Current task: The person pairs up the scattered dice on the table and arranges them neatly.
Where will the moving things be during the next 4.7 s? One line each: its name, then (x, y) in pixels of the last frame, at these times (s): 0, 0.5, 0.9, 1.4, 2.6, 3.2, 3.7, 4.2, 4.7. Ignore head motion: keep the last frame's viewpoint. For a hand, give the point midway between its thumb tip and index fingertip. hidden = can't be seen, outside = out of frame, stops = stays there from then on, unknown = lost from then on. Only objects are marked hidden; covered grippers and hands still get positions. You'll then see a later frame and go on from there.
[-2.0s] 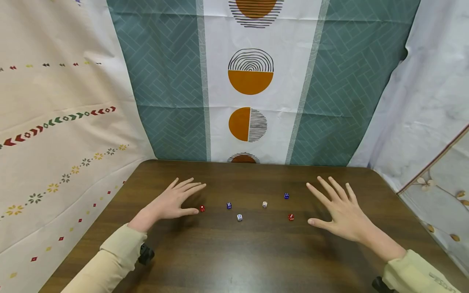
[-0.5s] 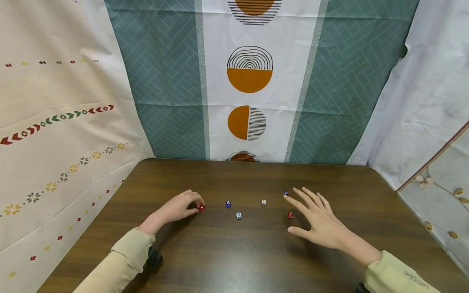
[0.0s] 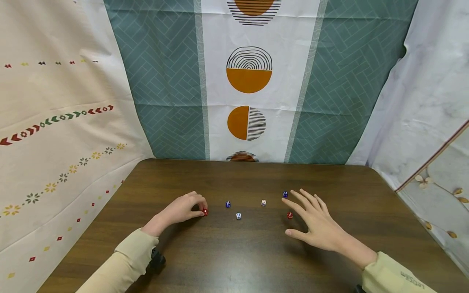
red die: (205, 212) (213, 215) (222, 219) (230, 225) (251, 239) (256, 242) stops
left hand: (202, 214) (211, 218) (220, 223) (228, 229) (249, 241) stops
right hand: (282, 216) (280, 217) (278, 219) (273, 223) (258, 239) (256, 245) stops

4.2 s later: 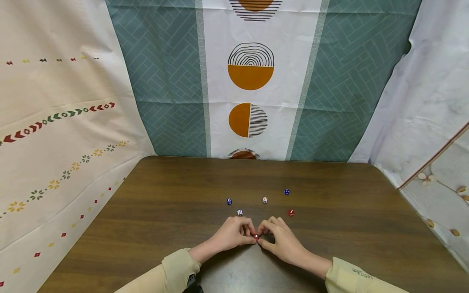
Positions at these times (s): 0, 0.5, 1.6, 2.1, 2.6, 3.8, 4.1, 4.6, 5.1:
red die: (291, 213) (291, 213) (291, 213) (291, 212) (290, 213) (275, 225) (270, 230) (264, 234) (262, 235)
right hand: (256, 240) (256, 240) (291, 206) (290, 213) (290, 215) (274, 229) (268, 233) (263, 238) (261, 239)

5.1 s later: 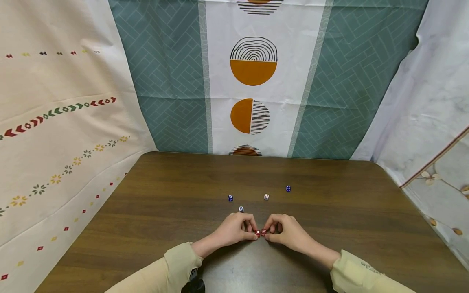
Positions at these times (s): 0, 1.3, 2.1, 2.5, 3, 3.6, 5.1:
left hand: (254, 236) (256, 235) (255, 235) (256, 235) (256, 235) (256, 235) (239, 212)

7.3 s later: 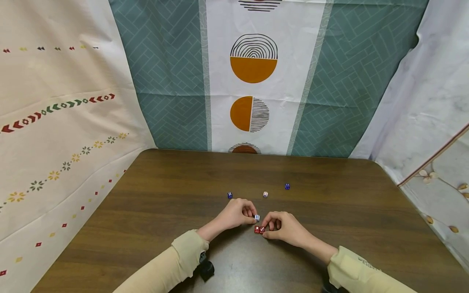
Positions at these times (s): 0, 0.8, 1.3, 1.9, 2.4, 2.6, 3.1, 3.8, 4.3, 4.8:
white die with red pips: (265, 194) (265, 194) (265, 194) (265, 194) (265, 195) (266, 196) (266, 203) (266, 211) (264, 217) (263, 218)
right hand: (260, 233) (260, 233) (262, 230) (265, 194) (264, 196) (264, 198) (264, 205) (264, 213) (262, 220) (261, 221)

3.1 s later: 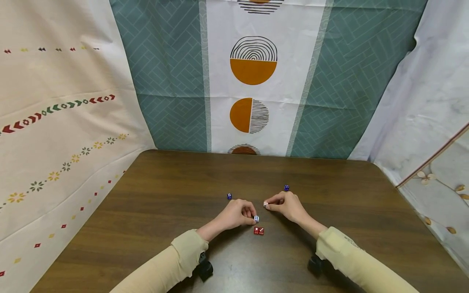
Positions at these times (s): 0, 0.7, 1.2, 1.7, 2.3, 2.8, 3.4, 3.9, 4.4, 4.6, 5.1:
white die with red pips: (266, 204) (266, 212) (264, 218) stops
right hand: (264, 206) (264, 214) (262, 220) stops

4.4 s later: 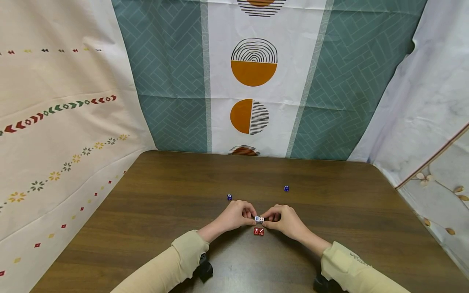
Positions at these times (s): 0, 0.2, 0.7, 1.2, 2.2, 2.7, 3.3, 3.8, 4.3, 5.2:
blue die: (229, 197) (229, 197) (229, 197) (229, 197) (230, 197) (231, 197) (239, 197) (247, 198) (252, 202) (256, 208)
left hand: (254, 222) (254, 221) (253, 220) (240, 200) (228, 198) (229, 199) (236, 198) (244, 200) (249, 203) (254, 209)

